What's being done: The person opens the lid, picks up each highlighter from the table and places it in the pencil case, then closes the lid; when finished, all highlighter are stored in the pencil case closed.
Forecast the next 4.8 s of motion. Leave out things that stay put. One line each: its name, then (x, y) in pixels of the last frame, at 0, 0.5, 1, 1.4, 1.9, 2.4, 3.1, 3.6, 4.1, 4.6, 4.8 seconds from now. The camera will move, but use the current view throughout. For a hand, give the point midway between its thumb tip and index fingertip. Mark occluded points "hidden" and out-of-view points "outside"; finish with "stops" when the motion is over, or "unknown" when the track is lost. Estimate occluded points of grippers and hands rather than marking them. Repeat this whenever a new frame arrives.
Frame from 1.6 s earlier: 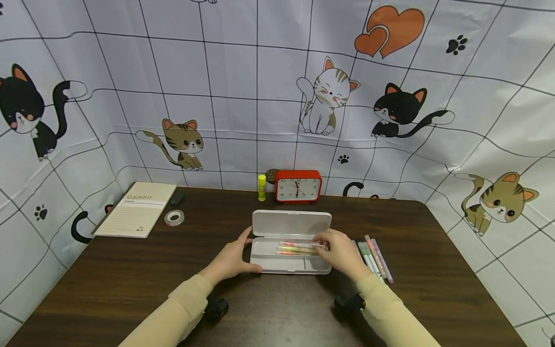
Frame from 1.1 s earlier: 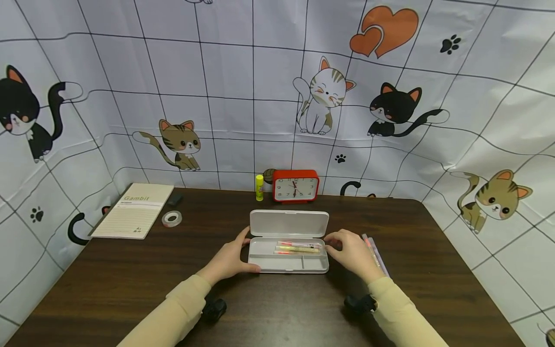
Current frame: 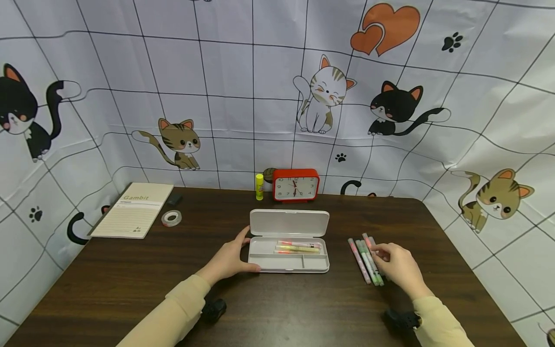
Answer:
purple highlighter: (376, 250) (380, 258) (382, 258) (384, 257) (386, 253) (378, 250) (352, 245) (334, 246) (314, 245) (300, 244) (299, 246)
right hand: (368, 254) (376, 258) (379, 259) (384, 260) (389, 259) (380, 256) (356, 249) (337, 248) (317, 247) (301, 245) (303, 244)

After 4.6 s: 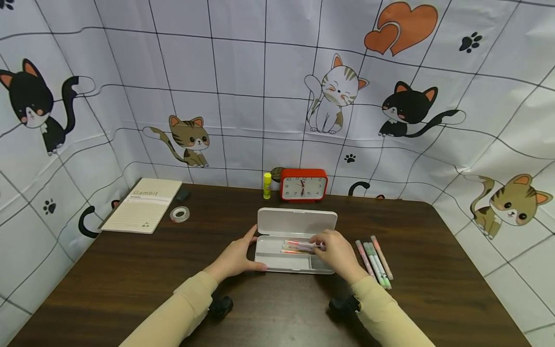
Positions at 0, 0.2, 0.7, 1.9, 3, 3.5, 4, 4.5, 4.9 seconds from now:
peach highlighter: (382, 257) (382, 257) (382, 257) (382, 257) (389, 257) (391, 256) (391, 254) (383, 250) (369, 249)
right hand: (308, 246) (311, 245) (325, 244) (363, 251) (382, 261) (386, 262) (390, 262) (383, 258) (371, 255)

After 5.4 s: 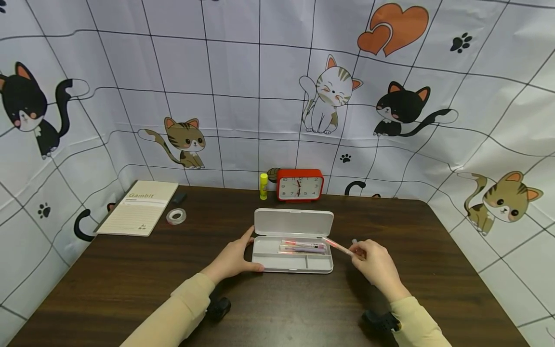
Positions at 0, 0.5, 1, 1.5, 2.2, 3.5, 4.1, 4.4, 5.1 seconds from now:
peach highlighter: (343, 250) (319, 250) (303, 254) (287, 256) (282, 261) stops
right hand: (348, 254) (330, 256) (311, 258) (292, 257) (296, 254) (332, 254) (356, 255) (367, 259) (375, 267)

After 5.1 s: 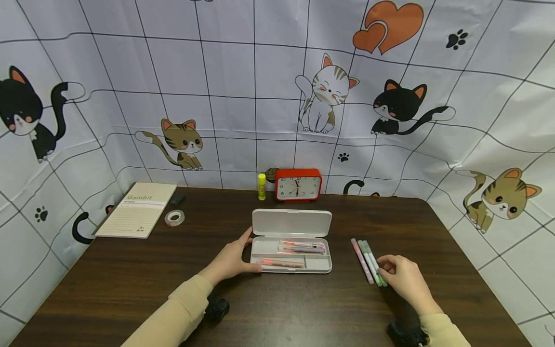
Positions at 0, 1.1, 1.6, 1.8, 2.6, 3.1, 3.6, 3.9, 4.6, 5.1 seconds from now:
white highlighter with green end: (376, 263) (379, 261) (373, 256) (362, 254) (338, 253) (319, 253) (303, 255) (295, 253) (281, 259) (282, 260)
right hand: (374, 266) (385, 271) (378, 265) (369, 261) (342, 257) (326, 256) (311, 257) (303, 256) (290, 255) (301, 254)

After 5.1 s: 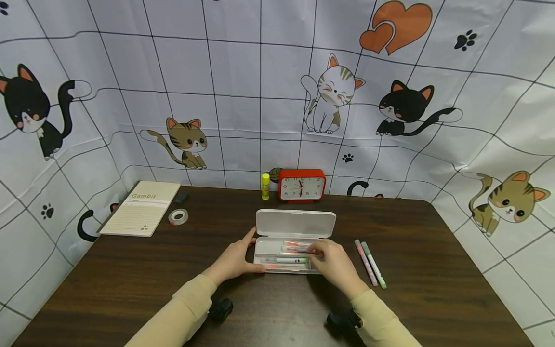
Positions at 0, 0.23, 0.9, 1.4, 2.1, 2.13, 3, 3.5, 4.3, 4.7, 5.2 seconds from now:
green and white highlighter: (374, 264) (374, 264) hidden hidden (374, 265) (374, 265) (376, 262) (377, 257) (351, 254) (336, 255) (313, 256)
right hand: (305, 254) (311, 253) (334, 252) (353, 255) (374, 265) (374, 266) (380, 271) (382, 266) (358, 261) (340, 259) (317, 258)

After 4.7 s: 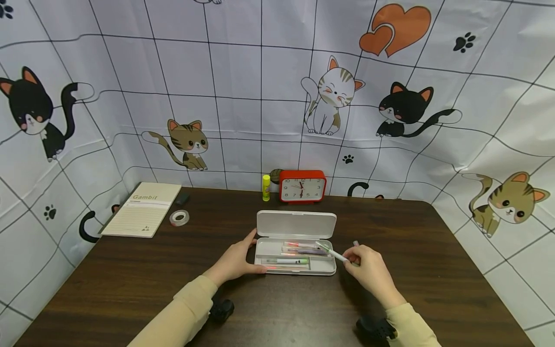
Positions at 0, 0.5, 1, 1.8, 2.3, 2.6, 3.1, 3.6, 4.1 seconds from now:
green and white highlighter: (336, 255) (314, 257) (291, 260) (287, 262) stops
pink highlighter: (356, 244) (356, 244) (356, 244) (356, 244) (356, 244) (356, 244) (356, 244) (356, 244) (372, 263)
right hand: (341, 260) (317, 259) (298, 261) (296, 261) (301, 258) (313, 259) (337, 259) (357, 262) (365, 271)

